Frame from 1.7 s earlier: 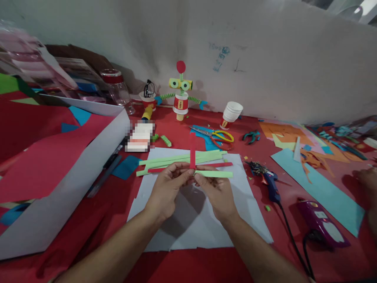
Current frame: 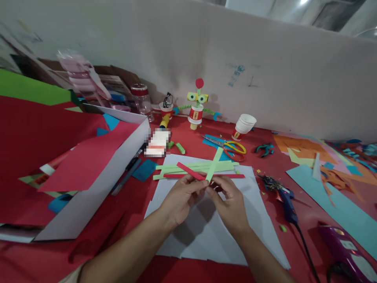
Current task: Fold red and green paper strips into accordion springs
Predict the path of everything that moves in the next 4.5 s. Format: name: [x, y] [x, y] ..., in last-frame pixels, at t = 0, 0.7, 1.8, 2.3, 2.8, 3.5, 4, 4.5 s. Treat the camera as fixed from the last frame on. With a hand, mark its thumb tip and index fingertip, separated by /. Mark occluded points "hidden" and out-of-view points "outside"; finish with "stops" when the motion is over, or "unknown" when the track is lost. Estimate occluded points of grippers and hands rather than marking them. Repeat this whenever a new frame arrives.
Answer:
left hand: [208, 181]/[204, 177] [211, 185]/[209, 184] [208, 181]/[207, 176] [211, 182]/[209, 179] [209, 181]/[208, 184] [210, 185]/[212, 183] [209, 183]/[206, 180] [209, 180]/[205, 178]
right hand: [208, 187]/[205, 180] [209, 187]/[205, 185] [207, 189]/[207, 180] [208, 188]/[206, 187] [211, 183]/[208, 185] [213, 181]/[212, 184] [210, 185]/[209, 186] [208, 185]/[202, 185]

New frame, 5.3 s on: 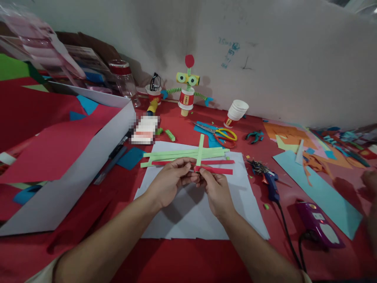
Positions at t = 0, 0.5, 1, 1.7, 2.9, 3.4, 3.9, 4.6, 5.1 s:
left hand: [194, 165]/[195, 161] [198, 170]/[195, 166] [201, 176]/[202, 167] [197, 173]/[194, 167] [199, 167]/[195, 168] [199, 167]/[196, 163] [201, 172]/[198, 171] [200, 170]/[201, 168] [201, 170]/[198, 165]
right hand: [201, 168]/[195, 172] [202, 166]/[193, 176] [200, 167]/[197, 175] [195, 176]/[195, 173] [200, 171]/[200, 169] [199, 171]/[200, 166] [203, 172]/[201, 173] [200, 171]/[199, 169] [201, 169]/[200, 180]

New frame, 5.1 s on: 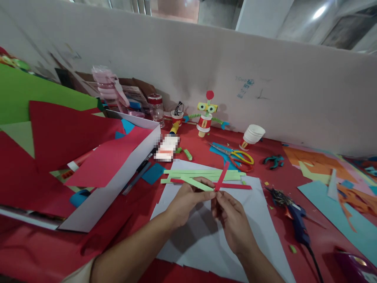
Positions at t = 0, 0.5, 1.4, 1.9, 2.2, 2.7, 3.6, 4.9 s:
left hand: [217, 193]/[214, 187] [216, 195]/[216, 197] [214, 196]/[217, 193] [218, 198]/[219, 193] [221, 197]/[221, 195] [215, 185]/[214, 193] [212, 187]/[212, 187] [214, 188]/[213, 191]
right hand: [217, 191]/[215, 203] [217, 191]/[215, 203] [216, 192]/[215, 202] [217, 193]/[217, 198] [218, 192]/[218, 200] [213, 193]/[212, 196] [214, 193]/[215, 190] [214, 193]/[216, 191]

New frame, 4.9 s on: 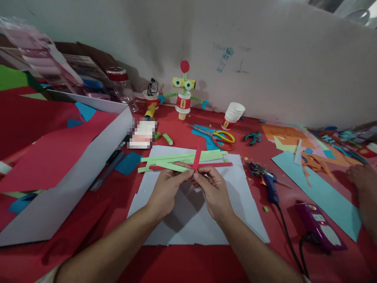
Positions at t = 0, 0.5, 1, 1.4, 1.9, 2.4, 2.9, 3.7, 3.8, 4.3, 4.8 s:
left hand: [194, 169]/[193, 173] [198, 174]/[198, 175] [196, 174]/[193, 173] [197, 173]/[194, 173] [198, 173]/[195, 175] [196, 170]/[192, 172] [193, 168]/[190, 169] [197, 170]/[196, 169] [198, 170]/[200, 173] [199, 175]/[196, 177] [195, 170]/[193, 178]
right hand: [195, 174]/[197, 172] [199, 172]/[202, 174] [198, 172]/[203, 174] [197, 173]/[202, 175] [196, 174]/[201, 177] [195, 176]/[196, 172] [196, 173]/[194, 173] [195, 173]/[194, 174] [197, 173]/[196, 178] [197, 175]/[198, 173] [197, 176]/[190, 175]

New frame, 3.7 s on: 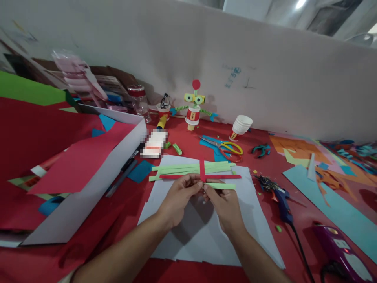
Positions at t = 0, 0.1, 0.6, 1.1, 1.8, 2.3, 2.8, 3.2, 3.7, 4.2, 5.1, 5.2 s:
left hand: [207, 181]/[206, 180] [208, 182]/[209, 185] [209, 187]/[206, 188] [205, 182]/[202, 189] [206, 181]/[202, 189] [207, 183]/[205, 184] [204, 181]/[203, 182] [208, 183]/[210, 183] [208, 184]/[209, 184] [204, 182]/[207, 183] [206, 182]/[202, 184] [205, 180]/[201, 180]
right hand: [205, 184]/[203, 186] [206, 185]/[205, 189] [207, 186]/[206, 184] [206, 188]/[199, 186] [205, 188]/[199, 187] [208, 183]/[203, 183] [201, 190]/[204, 176] [208, 183]/[208, 182] [208, 184]/[207, 180] [208, 183]/[208, 182] [206, 188]/[204, 183] [206, 187]/[203, 184]

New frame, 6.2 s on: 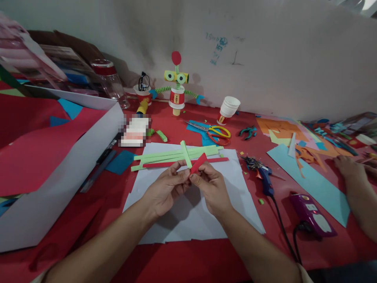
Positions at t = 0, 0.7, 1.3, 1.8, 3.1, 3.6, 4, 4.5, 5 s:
left hand: [192, 171]/[187, 163] [191, 170]/[191, 163] [193, 167]/[192, 167] [189, 168]/[186, 169] [190, 168]/[183, 158] [190, 171]/[182, 170] [187, 167]/[177, 167] [190, 167]/[190, 166] [193, 171]/[195, 169]
right hand: [190, 175]/[189, 173] [197, 164]/[195, 170] [194, 166]/[193, 174] [187, 174]/[185, 169] [192, 169]/[189, 169] [191, 170]/[189, 176] [187, 170]/[185, 170] [192, 167]/[188, 169] [195, 166]/[192, 167]

